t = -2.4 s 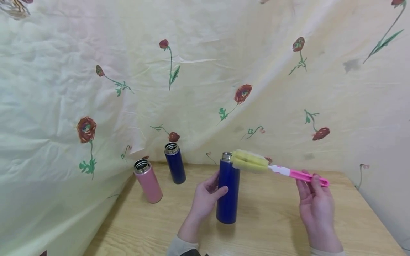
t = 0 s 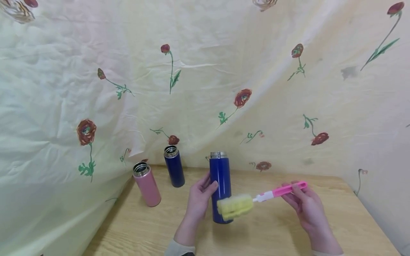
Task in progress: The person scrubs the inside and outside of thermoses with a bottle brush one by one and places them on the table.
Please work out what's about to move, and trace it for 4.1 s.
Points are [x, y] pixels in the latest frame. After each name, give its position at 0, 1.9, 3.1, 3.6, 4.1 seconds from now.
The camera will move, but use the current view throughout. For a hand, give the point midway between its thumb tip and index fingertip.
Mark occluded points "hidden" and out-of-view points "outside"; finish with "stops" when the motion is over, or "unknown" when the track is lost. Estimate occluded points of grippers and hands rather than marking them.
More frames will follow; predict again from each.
tall blue thermos: [221, 188] [233, 197] [228, 195] [227, 194] [224, 191]
yellow sponge bottle brush with pink handle: [263, 198] [276, 177] [277, 176] [272, 182] [268, 188]
left hand: [221, 176] [235, 185] [233, 183] [230, 179] [224, 178]
right hand: [298, 185] [317, 182] [319, 181] unknown

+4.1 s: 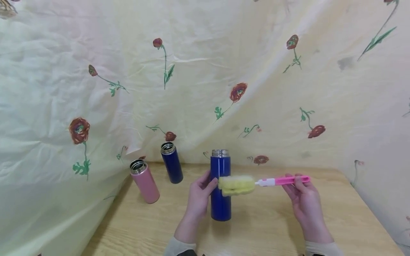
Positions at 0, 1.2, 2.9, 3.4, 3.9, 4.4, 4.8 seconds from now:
yellow sponge bottle brush with pink handle: [265, 183] [257, 201] [269, 180] [270, 179] [271, 178] [276, 173] [275, 172]
left hand: [222, 173] [219, 172] [224, 175] [228, 177] stops
right hand: [302, 177] [289, 179] [310, 177] unknown

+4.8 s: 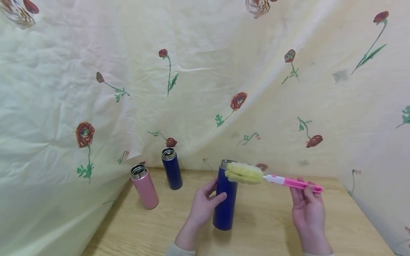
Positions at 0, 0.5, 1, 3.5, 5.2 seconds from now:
yellow sponge bottle brush with pink handle: [274, 179] [277, 178] [274, 179] [269, 186] [268, 188]
right hand: [316, 183] [319, 183] [314, 184] [308, 184] [307, 185]

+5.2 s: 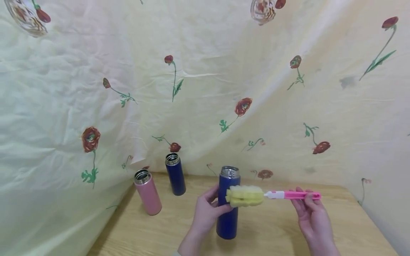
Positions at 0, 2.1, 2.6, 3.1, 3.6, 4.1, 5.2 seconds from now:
tall blue thermos: [228, 204] [229, 204] [225, 199] [223, 198] [227, 202] stops
yellow sponge bottle brush with pink handle: [274, 195] [276, 191] [269, 199] [264, 215] [273, 199] [275, 194] [280, 188]
left hand: [235, 193] [233, 189] [227, 187] [225, 186] [229, 188] [234, 192] [234, 193]
right hand: [314, 193] [314, 193] [306, 195] [298, 196] [311, 194] [316, 193] [323, 192]

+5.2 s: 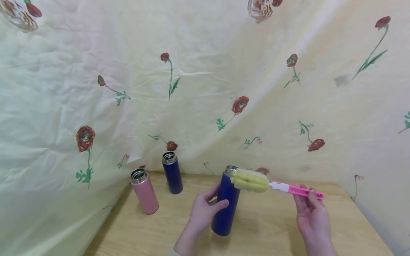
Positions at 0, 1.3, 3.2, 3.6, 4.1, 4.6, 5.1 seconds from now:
yellow sponge bottle brush with pink handle: [277, 186] [266, 194] [273, 189] [279, 184] stops
left hand: [232, 190] [224, 183] [227, 186] [231, 188] stops
right hand: [318, 189] [303, 191] [312, 190] [318, 190] stops

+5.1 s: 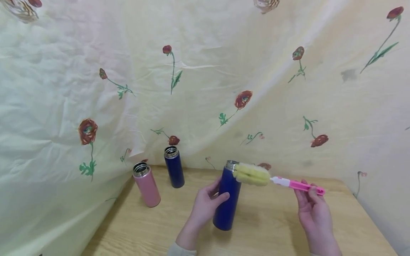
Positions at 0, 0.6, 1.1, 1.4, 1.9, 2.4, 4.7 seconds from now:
tall blue thermos: [227, 196] [228, 196] [224, 192] [222, 190] [225, 193] [229, 199] [224, 191]
yellow sponge bottle brush with pink handle: [279, 181] [277, 181] [266, 193] [261, 203] [266, 196] [273, 186] [268, 192]
left hand: [232, 184] [231, 182] [225, 179] [223, 178] [225, 180] [234, 185] [226, 179]
right hand: [320, 186] [316, 185] [303, 187] [295, 189] [301, 189] [313, 186] [305, 186]

